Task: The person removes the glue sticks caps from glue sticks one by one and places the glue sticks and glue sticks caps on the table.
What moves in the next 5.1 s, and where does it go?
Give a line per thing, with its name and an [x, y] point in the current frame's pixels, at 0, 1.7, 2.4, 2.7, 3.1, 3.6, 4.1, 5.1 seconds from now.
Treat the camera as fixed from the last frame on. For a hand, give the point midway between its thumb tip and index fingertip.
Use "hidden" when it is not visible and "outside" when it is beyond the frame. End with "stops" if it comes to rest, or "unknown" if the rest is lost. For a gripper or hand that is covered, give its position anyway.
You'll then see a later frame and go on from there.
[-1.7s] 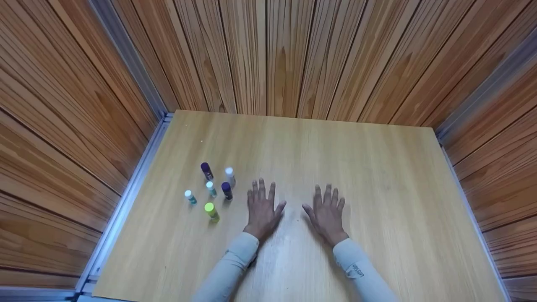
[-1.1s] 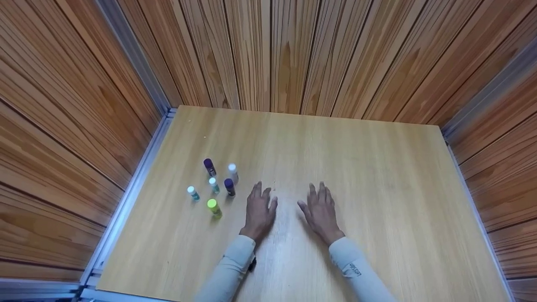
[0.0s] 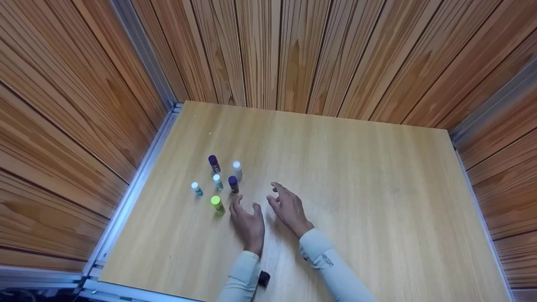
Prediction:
dark purple cap: [232, 180] [230, 182] [232, 181] [237, 180] [240, 180] [246, 181] [259, 181] [278, 181]
left hand: [252, 200] [246, 189] [239, 184] [243, 184] [244, 184] [249, 185] [260, 184] [282, 184]
right hand: [274, 190] [232, 181] [236, 182] [239, 181] [242, 182] [247, 182] [260, 179] [280, 179]

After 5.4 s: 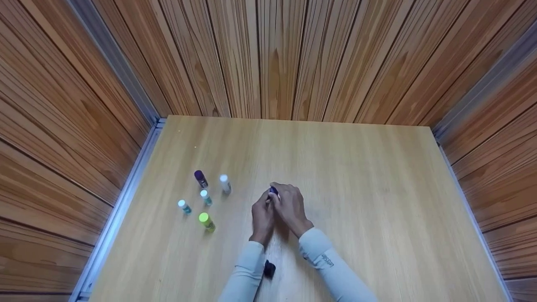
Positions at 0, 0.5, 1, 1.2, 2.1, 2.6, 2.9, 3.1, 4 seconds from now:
dark purple cap: [274, 190] [277, 190] [283, 187] [283, 188] [295, 185] [299, 196] stops
left hand: [277, 194] [283, 194] [286, 193] stops
right hand: [275, 189] [280, 189] [284, 188] [286, 188] [298, 184] [302, 193] stops

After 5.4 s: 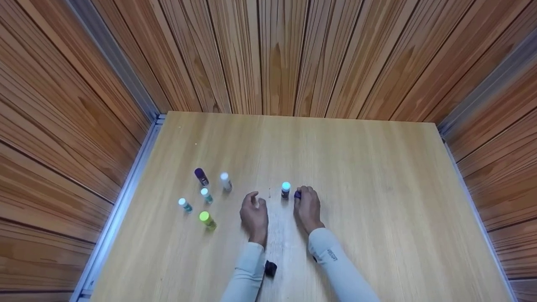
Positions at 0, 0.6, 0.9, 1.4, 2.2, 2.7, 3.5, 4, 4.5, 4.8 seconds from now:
white glue stick: [226, 183] [226, 183] [226, 183] [226, 183] [227, 181] [235, 182] [256, 195] [276, 204] [280, 206] [283, 205]
clear cap: [224, 176] [224, 176] [224, 176] [224, 176] [226, 177] [234, 178] [257, 191] [277, 200] [282, 202] [285, 201]
left hand: [263, 196] [240, 193] [235, 189] [230, 184] [231, 180] [240, 181] [263, 194] [282, 203] [288, 205] [290, 204]

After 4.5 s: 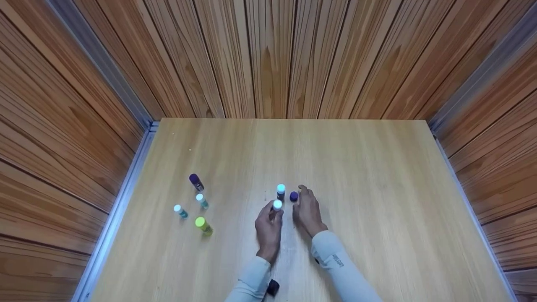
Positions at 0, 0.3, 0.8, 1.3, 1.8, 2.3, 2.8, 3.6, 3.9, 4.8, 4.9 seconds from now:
clear cap: [278, 204] [280, 203] [286, 206] [285, 207] [298, 202] [299, 211] [295, 209] [294, 209] hidden hidden hidden
right hand: [301, 195] [300, 199] [286, 207] [286, 207] [300, 201] [303, 210] [300, 208] stops

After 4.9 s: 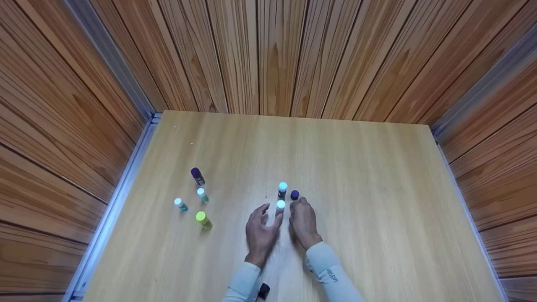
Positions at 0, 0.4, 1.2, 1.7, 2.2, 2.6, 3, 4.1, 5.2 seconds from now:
lime green glue stick: [206, 223] [206, 223] [206, 223] [206, 223] [204, 224] [206, 225] [216, 224] [247, 229] [265, 230]
lime green cap: [201, 216] [201, 216] [201, 216] [201, 216] [200, 216] [203, 218] [214, 217] [249, 220] [268, 223]
left hand: [277, 210] [252, 218] [215, 227] [205, 222] [206, 217] [210, 218] [223, 217] [258, 222] [274, 227]

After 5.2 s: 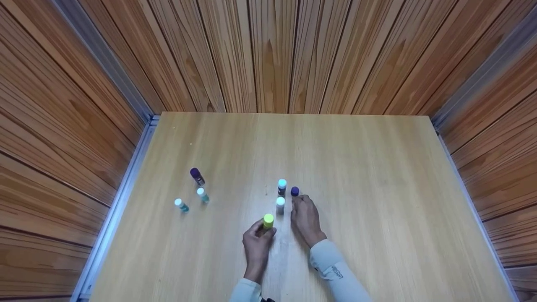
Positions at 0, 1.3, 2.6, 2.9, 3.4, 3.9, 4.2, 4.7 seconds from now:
lime green glue stick: [266, 227] [273, 229] [277, 229] stops
lime green cap: [268, 220] [282, 222] [288, 224] [288, 224] [291, 222] [297, 218] stops
left hand: [274, 224] [283, 226] stops
right hand: [297, 201] [297, 213] [290, 224] [289, 224] [292, 222] [298, 218] stops

